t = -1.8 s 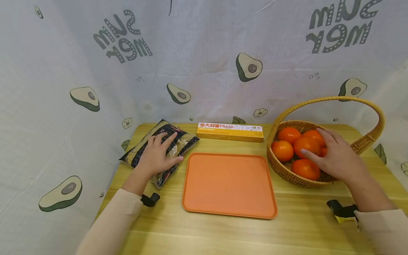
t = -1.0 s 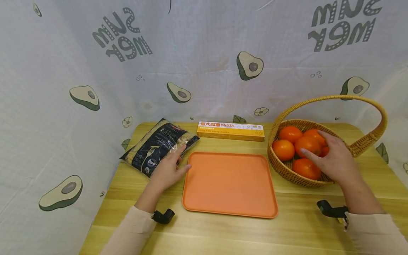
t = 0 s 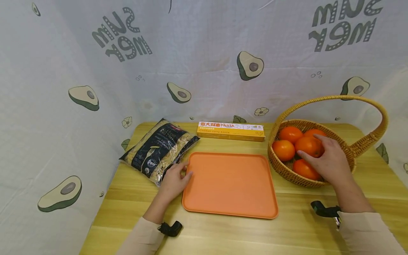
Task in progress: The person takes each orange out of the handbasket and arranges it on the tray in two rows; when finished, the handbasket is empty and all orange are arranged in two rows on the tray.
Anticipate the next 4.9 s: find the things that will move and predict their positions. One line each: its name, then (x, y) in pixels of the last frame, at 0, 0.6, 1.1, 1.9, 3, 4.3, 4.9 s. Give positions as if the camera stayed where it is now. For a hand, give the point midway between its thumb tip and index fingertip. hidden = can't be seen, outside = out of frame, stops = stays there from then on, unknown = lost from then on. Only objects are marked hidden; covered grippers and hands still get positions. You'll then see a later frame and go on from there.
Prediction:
orange: (309, 147) (308, 146) (308, 146) (309, 144) (300, 144) (254, 154) (237, 158)
right hand: (315, 144) (316, 145) (316, 145) (316, 142) (309, 143) (261, 154) (241, 157)

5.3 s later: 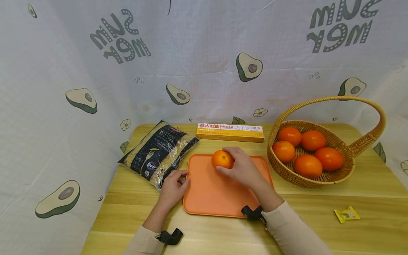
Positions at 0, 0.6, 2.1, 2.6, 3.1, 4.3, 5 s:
orange: (222, 160) (207, 161) (196, 158) stops
right hand: (226, 160) (211, 160) (200, 155) (211, 155) (229, 151) (281, 137) (297, 139)

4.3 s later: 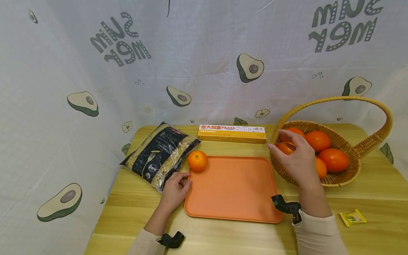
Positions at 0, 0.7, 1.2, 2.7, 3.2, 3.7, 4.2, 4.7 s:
orange: (286, 150) (286, 150) (286, 150) (287, 151) (290, 149) (296, 143) (298, 141) (292, 139)
right hand: (283, 139) (300, 140) (295, 145) (294, 148) (298, 145) (306, 140) (310, 139) (304, 138)

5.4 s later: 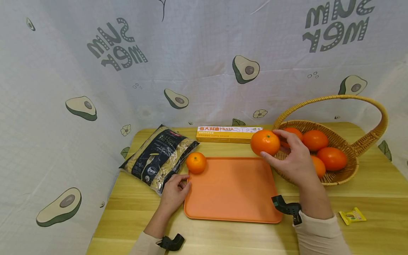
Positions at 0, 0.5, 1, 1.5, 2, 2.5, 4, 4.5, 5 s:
orange: (265, 143) (247, 151) (235, 156) (229, 161) stops
right hand: (275, 143) (256, 150) (244, 157) (237, 162) (235, 162) (235, 162) (285, 146) (307, 149) (319, 156)

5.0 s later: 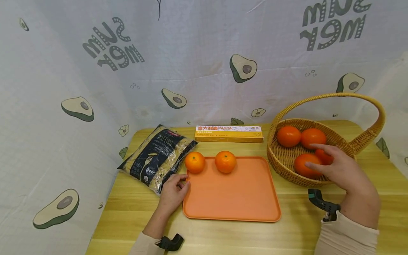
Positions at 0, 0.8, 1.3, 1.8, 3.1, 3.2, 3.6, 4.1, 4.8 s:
orange: (308, 165) (309, 164) (309, 164) (308, 164) (297, 147) (295, 146) (290, 144) (280, 143) (264, 149)
right hand: (317, 155) (313, 161) (312, 162) (315, 161) (305, 145) (304, 144) (301, 142) (290, 142) (271, 147)

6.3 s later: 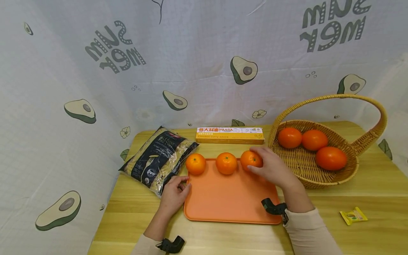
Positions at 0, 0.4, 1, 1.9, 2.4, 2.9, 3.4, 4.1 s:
right hand: (257, 159) (257, 158) (259, 157) (261, 161) (263, 161) (272, 155) (293, 145) (322, 152)

